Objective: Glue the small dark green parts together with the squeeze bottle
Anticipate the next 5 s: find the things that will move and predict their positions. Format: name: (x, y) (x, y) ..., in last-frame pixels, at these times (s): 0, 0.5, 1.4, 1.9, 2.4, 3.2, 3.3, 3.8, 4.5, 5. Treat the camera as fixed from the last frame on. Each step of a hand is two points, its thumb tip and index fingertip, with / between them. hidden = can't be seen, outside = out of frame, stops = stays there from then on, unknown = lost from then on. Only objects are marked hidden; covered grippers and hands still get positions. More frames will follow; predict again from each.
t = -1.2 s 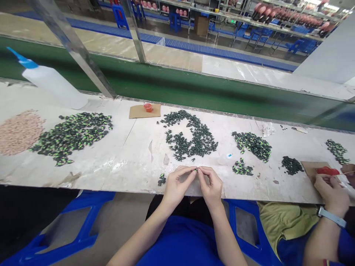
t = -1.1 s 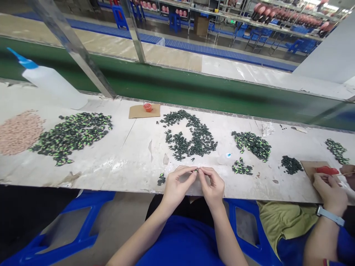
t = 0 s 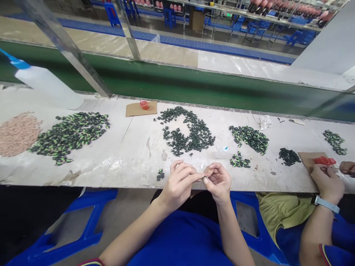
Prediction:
small clear glue bottle with blue tip: (221, 153) (221, 153) (221, 166) (217, 168) (213, 167) (214, 168) (213, 168) (226, 158) (221, 154) (221, 154)
black and lime plastic part: (203, 178) (242, 162) hidden hidden hidden hidden hidden hidden hidden hidden
tiny dark green piece: (204, 177) (242, 161) hidden hidden hidden hidden hidden hidden hidden hidden
black and lime plastic part: hidden (159, 171) (194, 166) (194, 164) (194, 163) (194, 163) (194, 163) (194, 164) (190, 164) (176, 160)
left hand: (192, 175)/(206, 178) (165, 168)/(165, 164) (193, 167)/(193, 167) (191, 165)/(192, 165) (190, 164)/(192, 165) (190, 163)/(192, 165) (190, 163)/(192, 165) (190, 165)/(192, 165) (187, 165)/(190, 164) (173, 162)/(176, 159)
right hand: (203, 176)/(208, 168) (242, 163)/(242, 161) (216, 170)/(218, 160) (213, 166)/(214, 168) (210, 165)/(212, 167) (210, 165)/(211, 168) (210, 165)/(211, 168) (221, 160)/(230, 161) (204, 161)/(191, 158) (191, 157)/(188, 158)

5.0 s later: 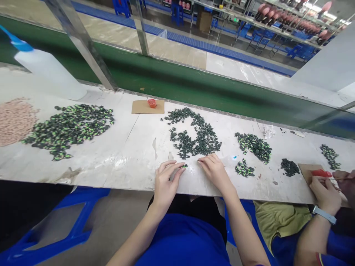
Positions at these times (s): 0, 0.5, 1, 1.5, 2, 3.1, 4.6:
small clear glue bottle with blue tip: (229, 160) (229, 160) (229, 160) (229, 160) (229, 160) (229, 160) (220, 174)
black and lime plastic part: (185, 166) (198, 171) (204, 174) (211, 181) (213, 182) hidden hidden
tiny dark green piece: (198, 160) (201, 170) (205, 173) (213, 180) (215, 182) hidden hidden
black and lime plastic part: hidden hidden hidden hidden hidden (169, 180) (199, 170)
left hand: (182, 168)/(185, 164) (195, 172)/(197, 171) (201, 176)/(204, 174) (206, 179)/(212, 181) (208, 179)/(214, 181) (172, 181)/(173, 177) (196, 170)/(197, 164)
right hand: (199, 162)/(196, 164) (202, 171)/(201, 171) (206, 175)/(206, 176) (210, 181)/(211, 175) (213, 184)/(214, 174) (224, 169)/(234, 161) (218, 172)/(217, 176)

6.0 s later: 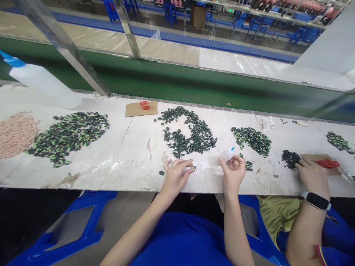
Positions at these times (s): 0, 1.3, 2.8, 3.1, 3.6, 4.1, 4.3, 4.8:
black and lime plastic part: (194, 167) (201, 171) (202, 177) (204, 181) (205, 185) (203, 188) (201, 183) (240, 161)
tiny dark green piece: hidden (203, 170) (203, 176) (205, 181) (206, 185) (204, 187) (202, 182) (241, 160)
left hand: (190, 167)/(193, 161) (199, 172)/(201, 166) (200, 179)/(204, 177) (200, 182)/(205, 182) (198, 180)/(206, 185) (197, 182)/(204, 188) (197, 181)/(204, 182) (160, 173)/(166, 173)
right hand: (220, 158)/(232, 157) (204, 170)/(201, 171) (203, 180)/(204, 179) (205, 185)/(207, 175) (203, 186)/(209, 178) (202, 188)/(208, 177) (199, 185)/(203, 179) (233, 163)/(238, 161)

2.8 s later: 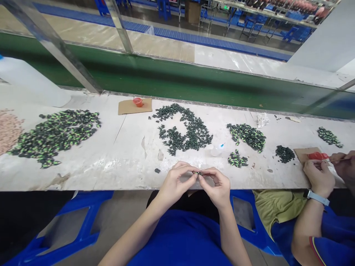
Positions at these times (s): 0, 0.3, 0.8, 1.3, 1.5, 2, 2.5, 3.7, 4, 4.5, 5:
small clear glue bottle with blue tip: (217, 150) (217, 150) (217, 150) (217, 150) (217, 150) (217, 150) (216, 153) (207, 169) (208, 170) (208, 169) (208, 164)
black and lime plastic part: (198, 173) (200, 177) (201, 181) (199, 184) (197, 179) (236, 156) hidden hidden hidden hidden hidden
tiny dark green piece: (199, 172) (201, 176) (202, 180) (200, 182) (198, 178) (237, 155) hidden hidden hidden hidden hidden
black and lime plastic part: (158, 171) (158, 171) (158, 171) (158, 171) (158, 171) hidden hidden (188, 165) stops
left hand: (196, 175)/(200, 173) (196, 178)/(201, 177) (194, 176)/(202, 181) (193, 178)/(200, 184) (193, 177)/(200, 178) (156, 170)/(162, 170) (190, 164)/(192, 166) (189, 166)/(187, 162) (188, 166)/(187, 164) stops
right hand: (199, 176)/(200, 175) (201, 180)/(203, 171) (200, 182)/(205, 174) (198, 184)/(204, 173) (196, 181)/(199, 175) (229, 159)/(234, 156) (210, 156)/(217, 151) (204, 170)/(206, 175) (205, 169)/(207, 176) (205, 168)/(209, 177) (206, 162)/(211, 170)

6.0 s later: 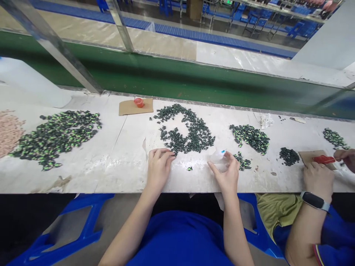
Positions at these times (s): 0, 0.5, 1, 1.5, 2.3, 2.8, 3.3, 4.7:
black and lime plastic part: (190, 168) (190, 168) (191, 169) (194, 173) (202, 179) (198, 195) (185, 229) hidden
tiny dark green piece: (175, 154) (194, 177) (197, 171) (196, 173) (204, 178) (200, 193) (186, 224) hidden
bunch of black and lime parts: (53, 140) (53, 140) (53, 140) (53, 140) (53, 140) (53, 140) (53, 140) (92, 138)
left hand: (173, 155)/(175, 156) (194, 176)/(194, 179) (187, 168)/(190, 169) (191, 174)/(195, 174) (196, 179)/(203, 180) (183, 194)/(197, 196) (171, 227)/(187, 226) (103, 133)/(106, 128)
right hand: (210, 163)/(223, 153) (193, 175)/(190, 176) (199, 172)/(198, 171) (196, 174)/(197, 174) (203, 182)/(205, 169) (197, 193)/(207, 180) (186, 224)/(196, 203) (247, 151)/(251, 149)

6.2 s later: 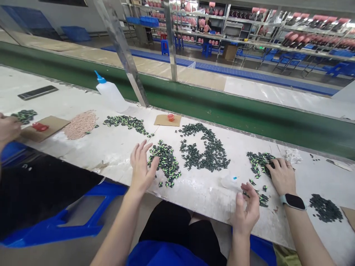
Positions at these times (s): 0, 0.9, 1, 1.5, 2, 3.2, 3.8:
small clear glue bottle with blue tip: (230, 183) (228, 183) (229, 184) (235, 188) (237, 199) (219, 195) (221, 196)
left hand: (156, 158)/(154, 144) (175, 164)/(179, 165) (174, 164)/(179, 169) (182, 168)/(180, 172) (197, 188)/(200, 186) stops

